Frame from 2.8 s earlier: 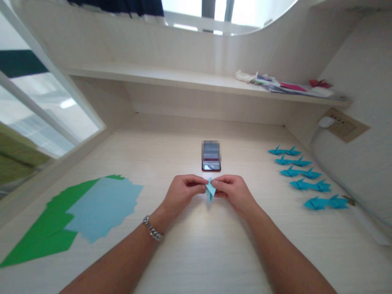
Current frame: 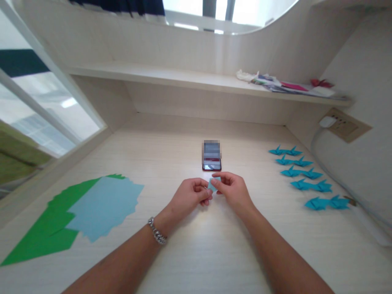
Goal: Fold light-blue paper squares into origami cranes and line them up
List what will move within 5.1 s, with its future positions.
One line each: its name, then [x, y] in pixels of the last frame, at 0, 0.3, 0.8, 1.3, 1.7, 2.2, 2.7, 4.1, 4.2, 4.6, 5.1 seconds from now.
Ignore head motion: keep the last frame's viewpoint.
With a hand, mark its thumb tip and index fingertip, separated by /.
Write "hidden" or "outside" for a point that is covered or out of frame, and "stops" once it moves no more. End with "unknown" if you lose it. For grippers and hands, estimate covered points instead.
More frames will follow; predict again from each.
partly folded light-blue origami paper: [214, 185] [214, 191] [215, 187] [212, 179] [215, 185] [212, 182] [208, 178] [210, 184] [210, 184] [211, 186] [212, 188]
left hand: [217, 192]/[213, 192] [217, 190]/[215, 195] [216, 192]/[216, 198] [213, 185]/[211, 193] [212, 184]/[211, 192] [209, 182]/[206, 181] [209, 181]/[208, 178] [210, 183]/[209, 183] stops
right hand: [212, 181]/[213, 178] [212, 184]/[212, 186] [213, 181]/[213, 184] [212, 182]/[214, 189] [214, 178]/[215, 183] [215, 177]/[215, 179] [211, 187]/[211, 182] [211, 182]/[211, 181] stops

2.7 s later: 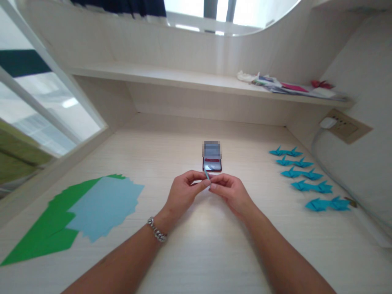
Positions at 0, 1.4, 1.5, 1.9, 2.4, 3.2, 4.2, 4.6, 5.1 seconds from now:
partly folded light-blue origami paper: [208, 178] [211, 185] [211, 184] [211, 186] [212, 189] [211, 188] [214, 193] [207, 186] [206, 190]

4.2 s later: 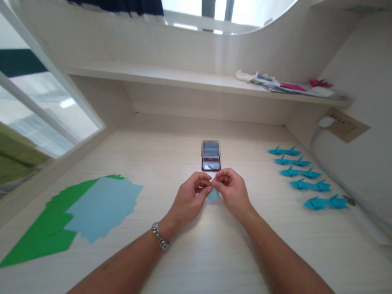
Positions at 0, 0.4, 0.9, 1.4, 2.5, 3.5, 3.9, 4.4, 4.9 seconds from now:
partly folded light-blue origami paper: [213, 193] [206, 186] [205, 189] [207, 179] [205, 182] [208, 175] [209, 175] [209, 176] [209, 180]
left hand: [212, 187]/[212, 180] [206, 180]/[204, 172] [208, 180]/[208, 183] [209, 182]/[207, 187] [205, 176]/[205, 176] [209, 184]/[205, 175] [209, 183]/[205, 175] [209, 184]/[207, 182] [210, 187]/[210, 181]
right hand: [211, 182]/[216, 177] [206, 186]/[208, 185] [206, 184]/[208, 189] [204, 186]/[208, 194] [209, 181]/[210, 185] [211, 181]/[213, 173] [211, 181]/[213, 174] [211, 181]/[214, 177] [213, 177]/[211, 181]

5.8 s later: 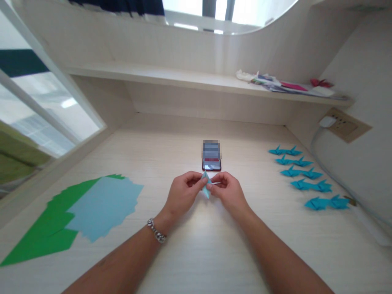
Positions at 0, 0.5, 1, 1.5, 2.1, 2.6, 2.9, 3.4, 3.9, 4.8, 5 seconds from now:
partly folded light-blue origami paper: [206, 185] [204, 181] [204, 180] [207, 183] [208, 184] [204, 188] [202, 188] [199, 183] [206, 178] [210, 178] [210, 178]
left hand: [207, 181]/[207, 180] [205, 177]/[202, 177] [208, 182]/[202, 174] [209, 182]/[205, 176] [209, 183]/[204, 175] [209, 182]/[206, 186] [202, 173]/[201, 185] [197, 169]/[198, 179] [202, 174]/[206, 179] [208, 182]/[205, 175] [209, 183]/[206, 177]
right hand: [207, 186]/[213, 182] [203, 190]/[207, 196] [203, 191]/[208, 198] [209, 181]/[211, 185] [208, 180]/[212, 189] [204, 187]/[208, 195] [201, 193]/[206, 195] [203, 194]/[204, 187] [207, 187]/[204, 179] [212, 181]/[216, 175] [211, 181]/[216, 177]

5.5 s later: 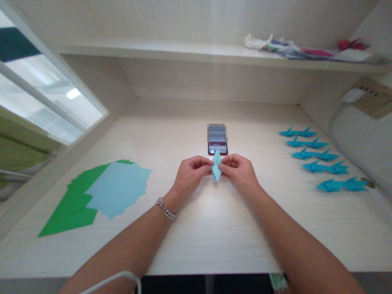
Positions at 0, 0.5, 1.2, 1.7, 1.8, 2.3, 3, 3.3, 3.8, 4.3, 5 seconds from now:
partly folded light-blue origami paper: [216, 166] [215, 167] [210, 170] [207, 176] [207, 173] [217, 165] [211, 164] [210, 168] [214, 168] [215, 172] [216, 173]
left hand: [214, 167]/[213, 165] [216, 167]/[210, 159] [213, 163]/[213, 167] [208, 156]/[210, 163] [204, 153]/[208, 159] [216, 167]/[214, 163] [212, 162]/[210, 161] [213, 164]/[209, 159] [216, 167]/[213, 161] stops
right hand: [217, 167]/[222, 164] [216, 166]/[222, 162] [208, 174]/[214, 179] [208, 175]/[213, 180] [210, 173]/[214, 179] [219, 163]/[220, 168] [213, 172]/[214, 170] [216, 168]/[217, 163] [218, 166]/[217, 161] [218, 168]/[217, 166] [219, 170]/[216, 167]

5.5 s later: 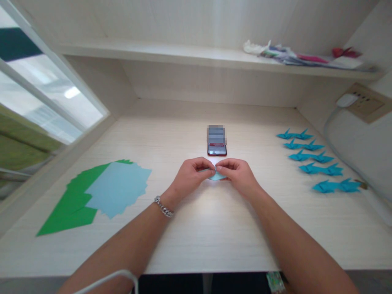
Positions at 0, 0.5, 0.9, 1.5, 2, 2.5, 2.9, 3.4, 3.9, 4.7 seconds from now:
partly folded light-blue origami paper: [216, 176] [215, 175] [215, 176] [216, 175] [215, 175] [212, 163] [217, 167] [215, 174] stops
left hand: [214, 172]/[216, 171] [214, 171]/[215, 168] [215, 171]/[212, 167] [216, 172]/[214, 167] [215, 171]/[212, 164] [212, 163]/[210, 160] [213, 167]/[214, 160] [215, 170]/[215, 168] stops

